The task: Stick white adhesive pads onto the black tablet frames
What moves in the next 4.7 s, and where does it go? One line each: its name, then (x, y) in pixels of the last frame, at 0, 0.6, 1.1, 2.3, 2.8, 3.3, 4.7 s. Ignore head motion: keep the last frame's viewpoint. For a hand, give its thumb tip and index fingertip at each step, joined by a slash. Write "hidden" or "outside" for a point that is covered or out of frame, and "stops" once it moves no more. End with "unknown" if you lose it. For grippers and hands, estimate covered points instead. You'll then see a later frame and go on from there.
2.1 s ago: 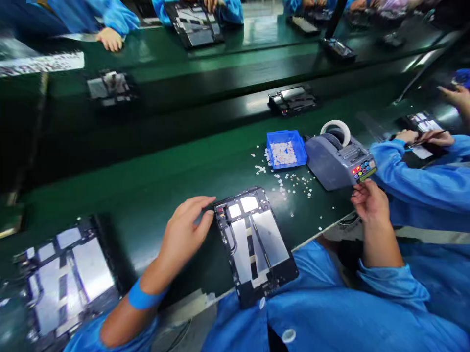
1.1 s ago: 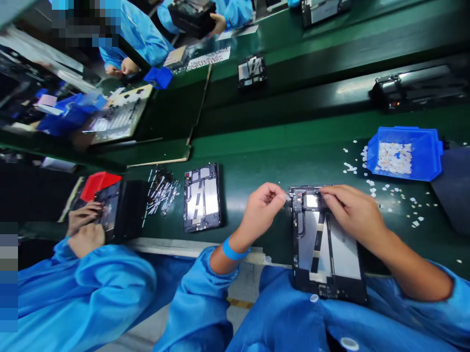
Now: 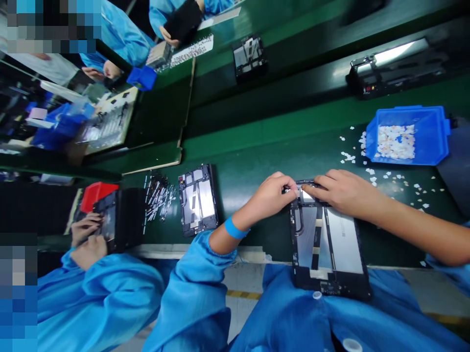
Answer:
black tablet frame: (328, 239) (328, 239) (328, 239) (317, 232) (248, 217) (188, 205) (188, 205)
black tablet frame: (397, 67) (397, 67) (397, 67) (397, 67) (354, 69) (318, 70) (326, 235)
left hand: (295, 193)/(296, 196) (296, 187)/(297, 192) (294, 188)/(296, 189) (291, 235)/(279, 205) unknown
right hand: (321, 192)/(305, 188) (321, 192)/(304, 187) (321, 192)/(305, 188) (346, 245)/(335, 221) unknown

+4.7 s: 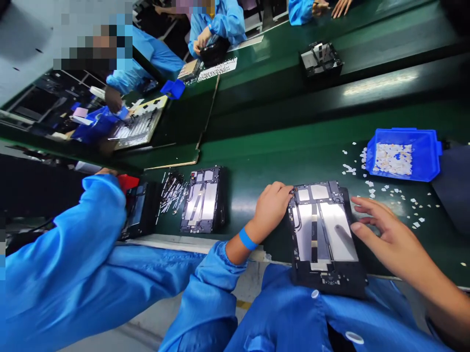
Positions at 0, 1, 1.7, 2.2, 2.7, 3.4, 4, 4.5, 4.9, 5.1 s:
left hand: (289, 194)/(293, 190) (292, 199)/(292, 196) (290, 202)/(290, 198) (292, 200)/(287, 194) (292, 197)/(287, 196) (289, 200)/(288, 195) (283, 200)/(289, 192) (285, 198)/(294, 190) (288, 200)/(295, 193) (278, 199)/(293, 192)
right hand: (354, 224)/(350, 201) (297, 198)/(296, 196) (296, 200)/(292, 198) (319, 186)/(320, 193) (299, 199)/(301, 202) unknown

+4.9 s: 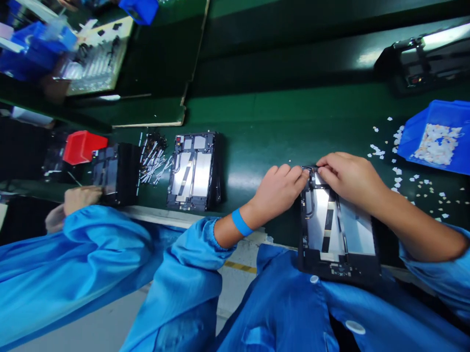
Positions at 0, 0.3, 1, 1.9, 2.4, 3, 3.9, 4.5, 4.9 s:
left hand: (299, 183)/(308, 176) (287, 180)/(307, 174) (290, 179)/(302, 170) (298, 174)/(305, 166) (295, 175)/(302, 168) (367, 212)/(354, 207) (297, 186)/(299, 189) (300, 191)/(305, 185) (300, 190)/(305, 184)
right hand: (321, 169)/(315, 170) (324, 182)/(308, 178) outside outside outside (366, 210)/(359, 218) (323, 176)/(309, 174) (329, 176)/(315, 172) (330, 175)/(315, 170)

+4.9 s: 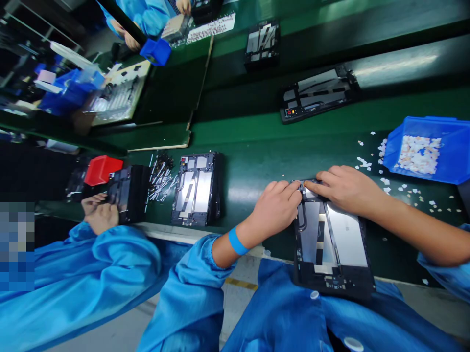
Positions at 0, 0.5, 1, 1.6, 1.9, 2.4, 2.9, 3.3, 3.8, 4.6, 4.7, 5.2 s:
black tablet frame: (331, 236) (330, 237) (331, 236) (332, 236) (331, 237) (331, 236) (328, 234) (189, 186) stops
black tablet frame: (318, 94) (318, 94) (318, 94) (318, 94) (318, 94) (318, 94) (318, 94) (318, 94) (231, 101) (338, 245) stops
left hand: (293, 203)/(298, 197) (298, 188)/(299, 192) (300, 184)/(300, 187) (298, 184)/(298, 187) (296, 185)/(292, 181) (300, 178)/(296, 176) (302, 236)/(297, 208) (177, 184)/(172, 166) (232, 174)/(234, 166) (290, 214)/(289, 197) (289, 199)/(292, 186) (294, 194)/(301, 197)
right hand: (321, 188)/(306, 184) (325, 186)/(307, 183) (325, 186)/(308, 183) (325, 186)/(307, 184) (324, 187)/(306, 183) (324, 187)/(308, 183) (365, 238)/(361, 221) (296, 105)/(296, 110) (254, 112)/(260, 114) (377, 247)/(371, 225) (375, 235)/(368, 214) (309, 193)/(300, 193)

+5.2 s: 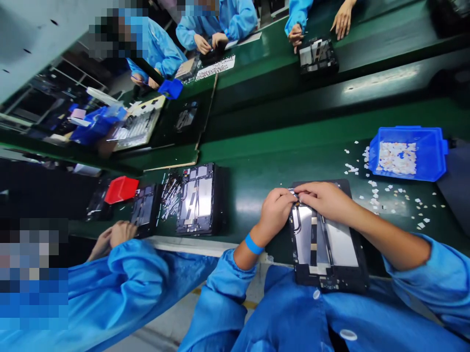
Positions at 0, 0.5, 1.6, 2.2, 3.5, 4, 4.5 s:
left hand: (290, 199)/(297, 201) (292, 201)/(294, 199) (292, 197)/(289, 198) (294, 201)/(291, 202) (286, 201)/(293, 193) (278, 200)/(293, 193) (277, 200)/(286, 192)
right hand: (303, 196)/(296, 198) (301, 197)/(301, 199) (386, 169)/(375, 170) (302, 198)/(300, 203) (299, 189)/(306, 196) (311, 201)/(297, 198) (352, 212)/(339, 205)

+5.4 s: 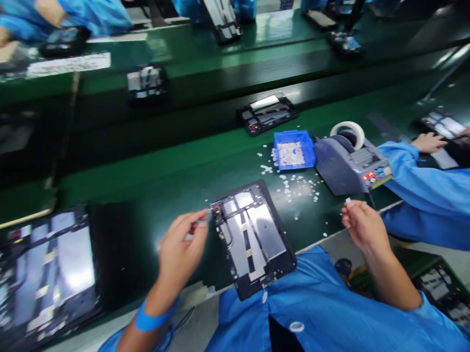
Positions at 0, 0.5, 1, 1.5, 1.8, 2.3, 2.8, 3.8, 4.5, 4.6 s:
black tablet frame: (250, 237) (250, 237) (258, 241) stops
left hand: (204, 222)/(210, 213) (220, 224)/(222, 227) (217, 226)/(219, 226) (221, 208)/(223, 212) (220, 206)/(223, 208) (220, 206)/(222, 210) (220, 205)/(223, 209) (220, 206)/(215, 204) stops
right hand: (343, 200)/(346, 204) (238, 223)/(234, 225) (236, 206)/(226, 205) stops

